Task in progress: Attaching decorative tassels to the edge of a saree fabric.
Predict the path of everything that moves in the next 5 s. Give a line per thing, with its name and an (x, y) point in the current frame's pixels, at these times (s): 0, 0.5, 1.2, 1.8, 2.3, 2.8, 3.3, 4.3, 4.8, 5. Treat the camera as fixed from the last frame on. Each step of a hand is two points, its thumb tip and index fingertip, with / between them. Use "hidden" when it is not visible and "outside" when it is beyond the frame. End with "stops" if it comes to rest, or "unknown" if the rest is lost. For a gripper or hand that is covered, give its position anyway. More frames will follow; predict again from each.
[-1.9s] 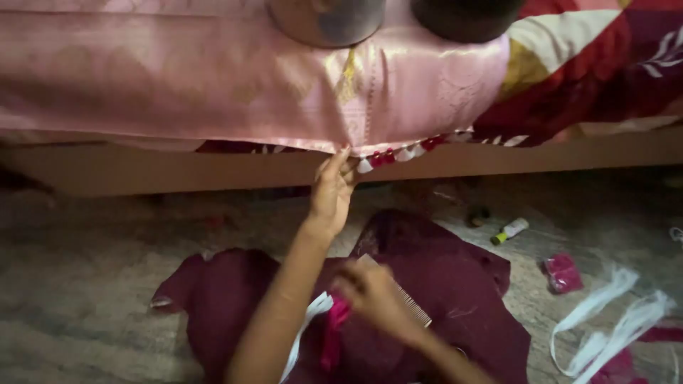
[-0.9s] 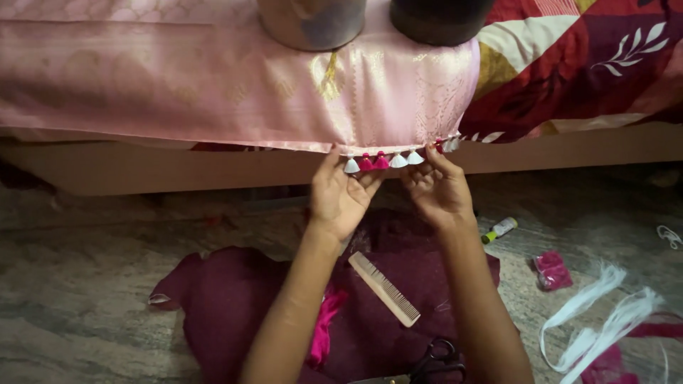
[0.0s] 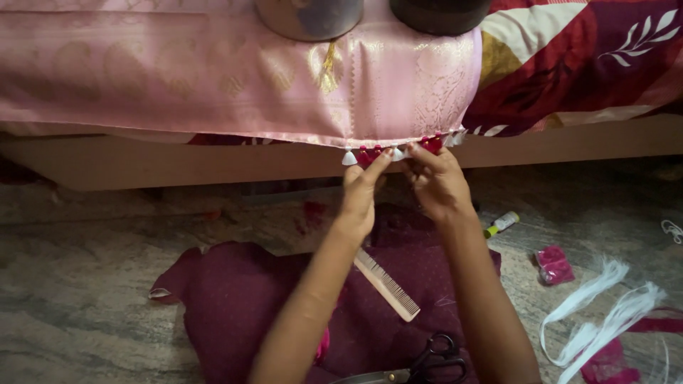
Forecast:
large black-handled scissors: (414, 369) (414, 369) (414, 369) (414, 369) (414, 369) (414, 369) (414, 369) outside (461, 248) (462, 207)
left hand: (389, 157)/(391, 156) (370, 145)/(390, 139) (413, 152)/(416, 152) (426, 147)/(428, 146) (401, 145)/(410, 139) (370, 153)/(387, 145) (314, 140)/(322, 142) (350, 146)/(354, 152) (350, 140)/(354, 144) (350, 146)/(353, 147)
right hand: (415, 146)/(415, 143) (419, 170)/(424, 167) (474, 124)/(475, 126) (474, 126)/(471, 128) (449, 132)/(451, 121) (439, 169)/(452, 156) (433, 359)/(427, 347) outside (495, 268)/(495, 258) (504, 234)/(499, 222)

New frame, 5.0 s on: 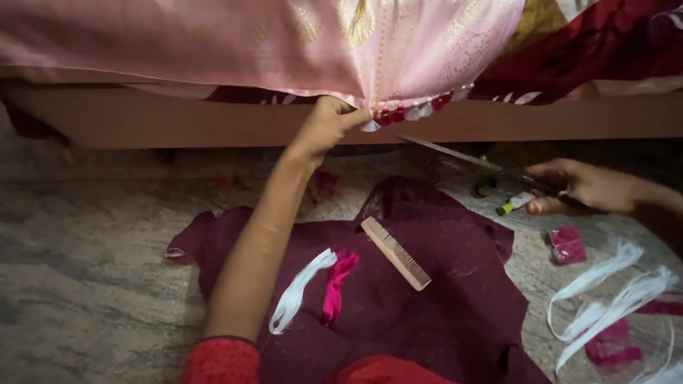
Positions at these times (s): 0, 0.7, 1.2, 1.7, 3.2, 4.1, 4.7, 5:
large black-handled scissors: (499, 171) (481, 146) (476, 143) (475, 142) (481, 149) (484, 155) (474, 149) (467, 198)
right hand: (526, 212)/(521, 201) (541, 169)/(511, 143) (539, 160)/(514, 133) (517, 169)/(501, 143) (513, 177)/(504, 149) (550, 181)/(517, 151) (515, 178)/(501, 158) (485, 233)/(487, 222)

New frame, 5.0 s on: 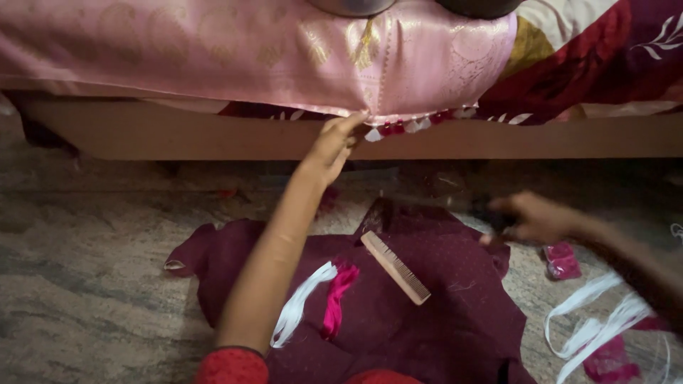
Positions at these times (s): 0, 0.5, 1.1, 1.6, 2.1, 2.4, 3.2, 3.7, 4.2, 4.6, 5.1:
large black-handled scissors: (465, 207) (466, 240) (484, 159) (483, 152) (472, 151) (488, 161) (478, 155) (485, 166) (477, 160) (481, 168) (473, 163)
left hand: (372, 118)/(369, 123) (373, 126)/(369, 121) (378, 141)/(370, 125) (379, 143)/(378, 138) (378, 142)/(378, 140) (377, 139)/(378, 139) stops
right hand: (482, 242)/(484, 232) (497, 275)/(492, 262) (620, 164)/(578, 146) (612, 153)/(579, 134) (515, 178)/(507, 153) (541, 176)/(516, 154) (533, 177)/(514, 147) (545, 184)/(526, 159) (522, 185)/(502, 159) (529, 195)/(517, 161) (525, 188)/(504, 163)

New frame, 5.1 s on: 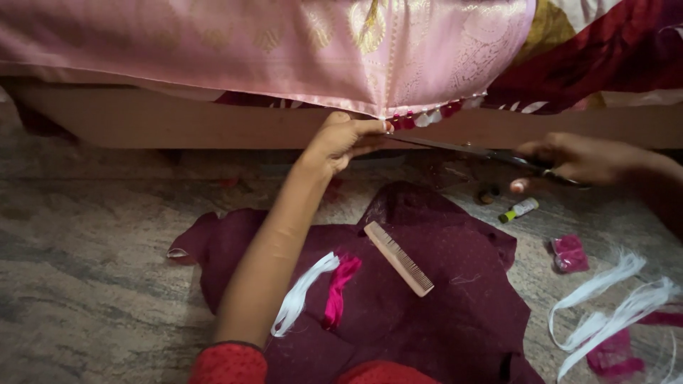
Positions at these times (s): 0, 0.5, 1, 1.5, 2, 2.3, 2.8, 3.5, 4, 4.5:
large black-handled scissors: (487, 155) (491, 163) (484, 155) (449, 288) (424, 326) stops
pink saree with tasseled edge: (327, 45) (326, 46) (325, 45) (327, 47) (323, 45) (324, 46) (329, 41) (318, 33) stops
left hand: (385, 125)/(386, 127) (384, 125)/(386, 127) (385, 124)/(385, 123) (376, 110)/(382, 119) (378, 130)/(382, 127) (381, 135)/(384, 132) (377, 147)/(378, 142) (382, 132)/(371, 131) (384, 131)/(366, 120) (385, 132)/(365, 118)
right hand: (540, 181)/(517, 155) (528, 198)/(526, 162) (519, 189)/(517, 160) (470, 312)/(480, 304) (447, 322)/(446, 317) (404, 144)/(397, 134) (383, 122)/(372, 129) (387, 136)/(378, 136) (389, 134)/(385, 129) (389, 133)/(383, 135)

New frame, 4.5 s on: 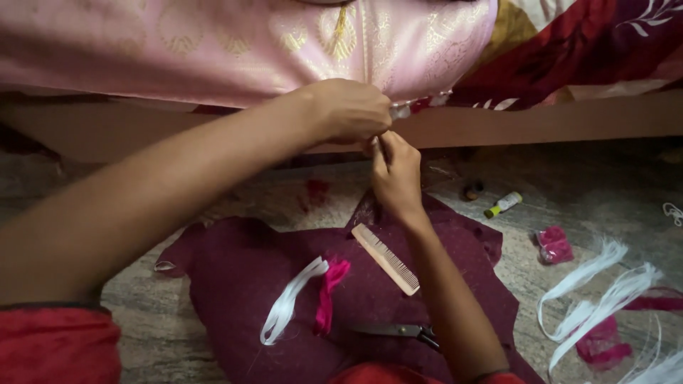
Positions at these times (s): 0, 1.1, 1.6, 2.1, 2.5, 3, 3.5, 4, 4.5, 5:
large black-handled scissors: (412, 332) (412, 332) (435, 332) (453, 226) (429, 208) (426, 199) (423, 197) (427, 208) (422, 200) (425, 198)
left hand: (371, 138)/(351, 125) (370, 128)/(350, 135) (371, 132)/(364, 141) (383, 119)/(396, 118) (374, 99)/(386, 104) (369, 99)/(383, 105) (367, 98)/(379, 105) stops
right hand: (375, 139)/(369, 141) (455, 358)/(442, 329) (468, 350)/(463, 338) (431, 276)/(456, 277) (415, 253)/(442, 253) (411, 245)/(441, 252) (415, 240)/(434, 247) (413, 253)/(443, 257) (411, 246)/(442, 254) (420, 240)/(436, 247)

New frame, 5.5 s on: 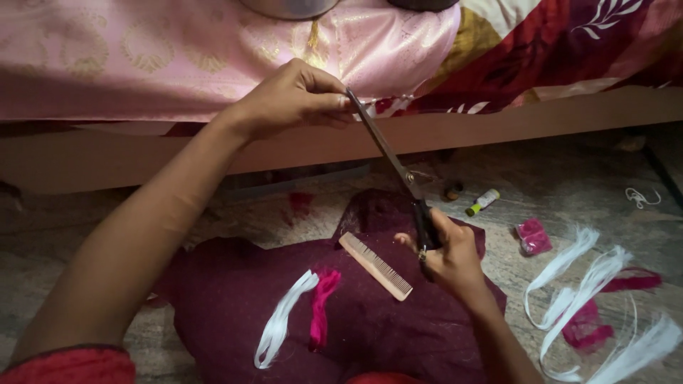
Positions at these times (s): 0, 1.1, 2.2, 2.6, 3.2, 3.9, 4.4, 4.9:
right hand: (400, 236)/(416, 239) (410, 235)/(434, 243) (405, 236)/(434, 235) (407, 227)/(432, 232) (415, 230)/(429, 235) (415, 225)/(433, 230) (417, 239)/(441, 236) (416, 226)/(433, 230)

